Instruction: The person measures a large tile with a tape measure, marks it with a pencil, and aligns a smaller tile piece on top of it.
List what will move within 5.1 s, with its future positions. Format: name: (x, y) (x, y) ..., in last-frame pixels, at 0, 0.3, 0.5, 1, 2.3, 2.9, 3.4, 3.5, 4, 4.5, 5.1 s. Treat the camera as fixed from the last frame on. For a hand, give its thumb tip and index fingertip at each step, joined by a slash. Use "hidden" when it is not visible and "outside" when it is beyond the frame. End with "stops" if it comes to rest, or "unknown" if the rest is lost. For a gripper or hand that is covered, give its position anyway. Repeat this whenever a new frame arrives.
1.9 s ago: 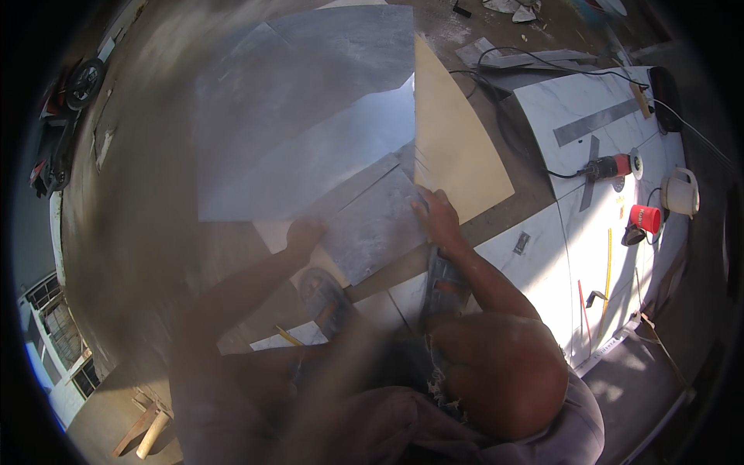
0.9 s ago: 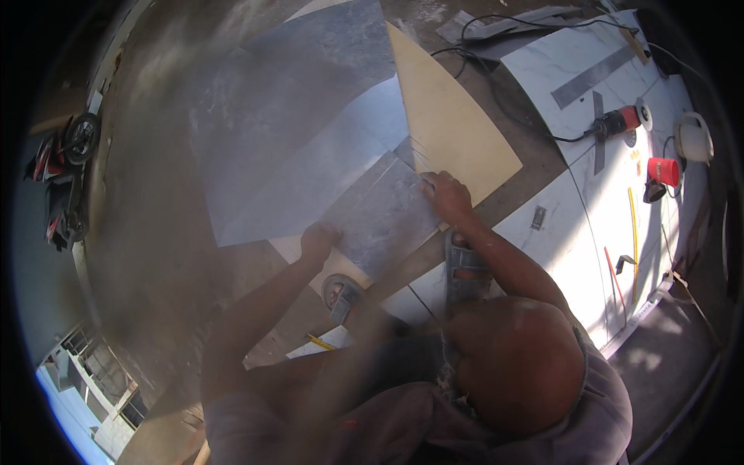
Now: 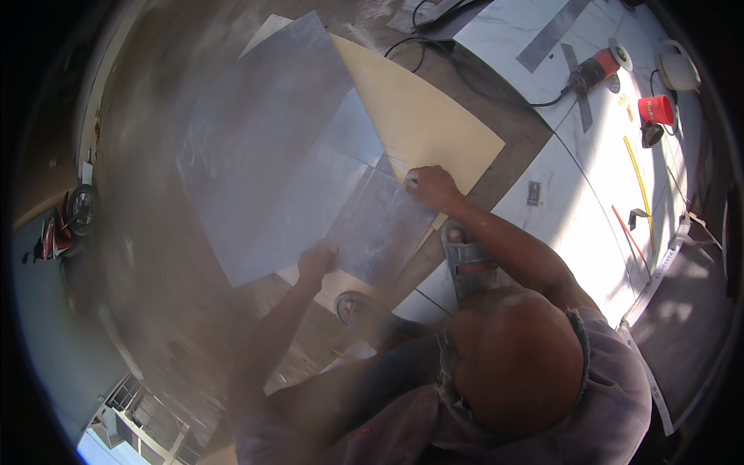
small grey tile piece: (380, 227) (372, 228) (372, 227) (375, 224) (384, 255) (386, 258) (392, 258) (392, 255) (386, 239) (382, 237) (379, 235)
left hand: (336, 247)/(329, 254) (334, 250)/(328, 256) (336, 250)/(329, 255) (337, 247)/(325, 254) (331, 275)/(328, 278) (336, 272)/(335, 279) (346, 271)/(344, 275) (345, 266)/(342, 270) (340, 257)/(336, 262) (334, 260)/(331, 265) (331, 255)/(330, 259)
right hand: (408, 188)/(412, 186) (401, 187)/(410, 186) (404, 187)/(412, 184) (408, 184)/(416, 181) (418, 234)/(417, 224) (422, 217)/(420, 208) (425, 211)/(423, 203) (425, 209)/(424, 200) (418, 200)/(415, 190) (411, 199)/(409, 194) (406, 195)/(412, 195)

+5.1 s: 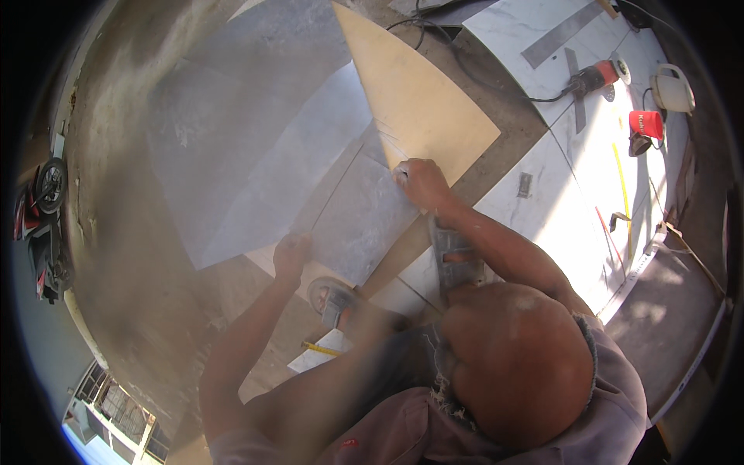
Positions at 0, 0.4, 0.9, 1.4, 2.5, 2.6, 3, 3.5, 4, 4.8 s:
left hand: (307, 237)/(305, 241) (308, 234)/(306, 242) (309, 233)/(305, 241) (309, 233)/(306, 240) (360, 171)/(362, 138) (360, 170)/(362, 139) (361, 169)/(361, 143) (362, 167)/(360, 147) (361, 167)/(361, 150) (280, 197)/(254, 197)

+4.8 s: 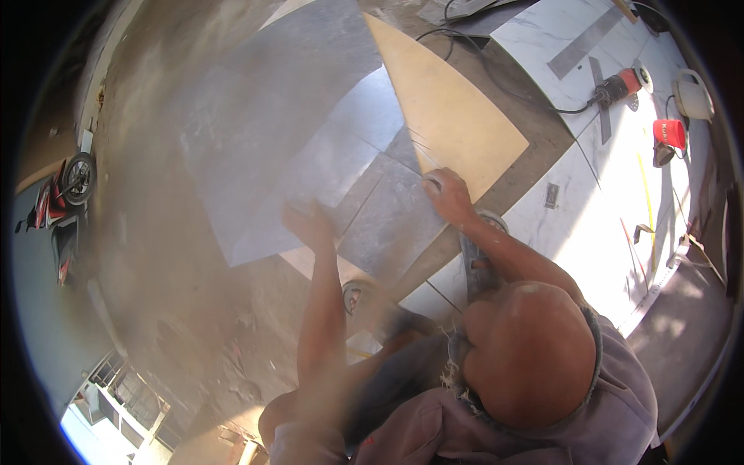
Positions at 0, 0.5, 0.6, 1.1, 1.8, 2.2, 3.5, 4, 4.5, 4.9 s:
left hand: (315, 202)/(289, 200) (331, 240)/(327, 242) (334, 242)/(329, 243) (338, 242)/(334, 241) (336, 239)/(334, 239) (335, 240)/(334, 242) (335, 240)/(336, 240) (335, 237)/(322, 234) (330, 240)/(323, 240) (335, 238)/(330, 242)

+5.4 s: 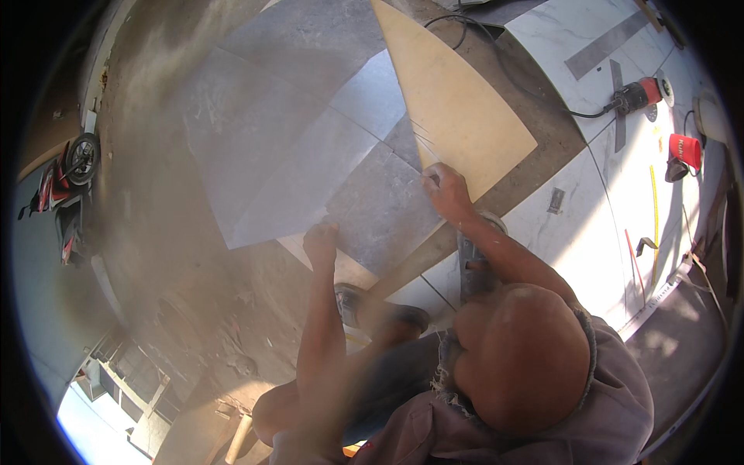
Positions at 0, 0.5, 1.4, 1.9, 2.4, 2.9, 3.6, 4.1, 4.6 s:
left hand: (335, 225)/(330, 229) (335, 227)/(332, 229) (333, 228)/(330, 228) (334, 226)/(330, 228) (336, 225)/(331, 227) (335, 226)/(330, 228) (336, 224)/(319, 219) (337, 220)/(312, 192) unknown
right hand: (426, 179)/(428, 175) (428, 178)/(430, 174) (428, 175)/(434, 171) (429, 175)/(436, 171) (428, 175)/(437, 171) (430, 175)/(437, 171) (428, 174)/(435, 170) (429, 173)/(436, 169) (433, 173)/(442, 169)

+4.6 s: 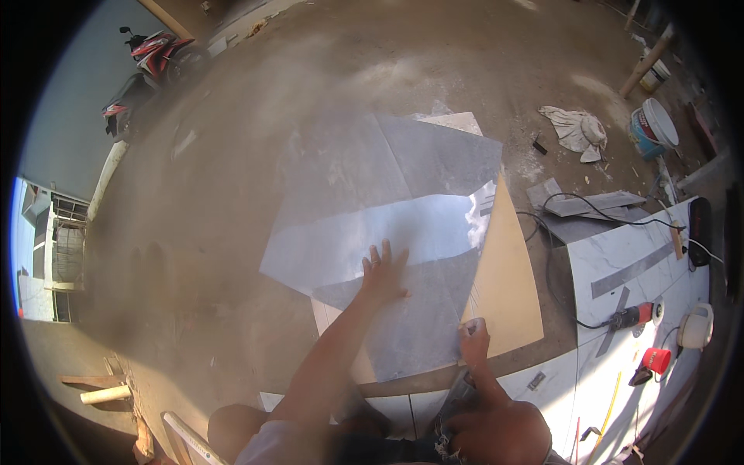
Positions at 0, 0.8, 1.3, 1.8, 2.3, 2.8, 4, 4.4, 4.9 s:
right hand: (461, 326)/(468, 327) (464, 332)/(471, 332) (464, 330)/(470, 331) (460, 329)/(464, 328) (456, 330)/(460, 327) (458, 325)/(460, 323) (428, 369)/(425, 345) (429, 371)/(427, 348) (424, 373)/(421, 343)

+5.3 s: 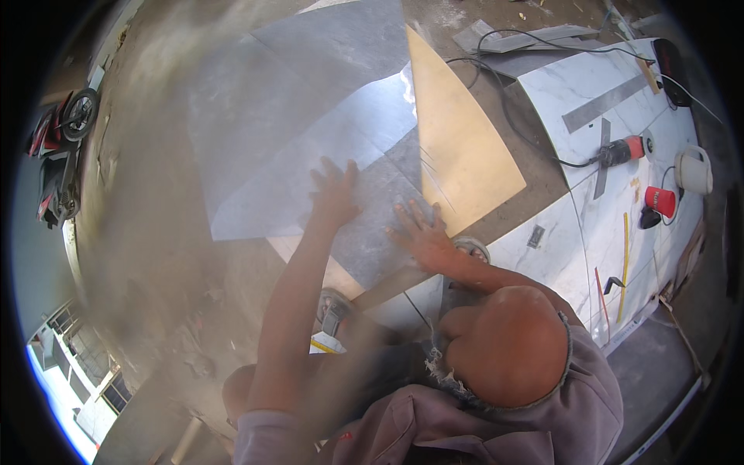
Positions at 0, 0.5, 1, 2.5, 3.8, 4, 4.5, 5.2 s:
red and black angle grinder: (624, 150) (624, 150) (624, 150) (624, 150) (625, 144) (627, 151) (672, 140) (599, 177)
left hand: (358, 210)/(351, 161) (360, 207)/(354, 159) (362, 207)/(353, 158) (360, 204)/(347, 161) (354, 211)/(341, 169) (349, 213)/(339, 170) (367, 203)/(356, 161) (378, 195)/(356, 160)
right hand: (407, 263)/(390, 230) (407, 266)/(387, 233) (404, 265)/(384, 232) (408, 258)/(401, 230) (603, 133)/(624, 163) (604, 142)/(606, 148) (660, 153)/(656, 145) (590, 262)/(584, 179)

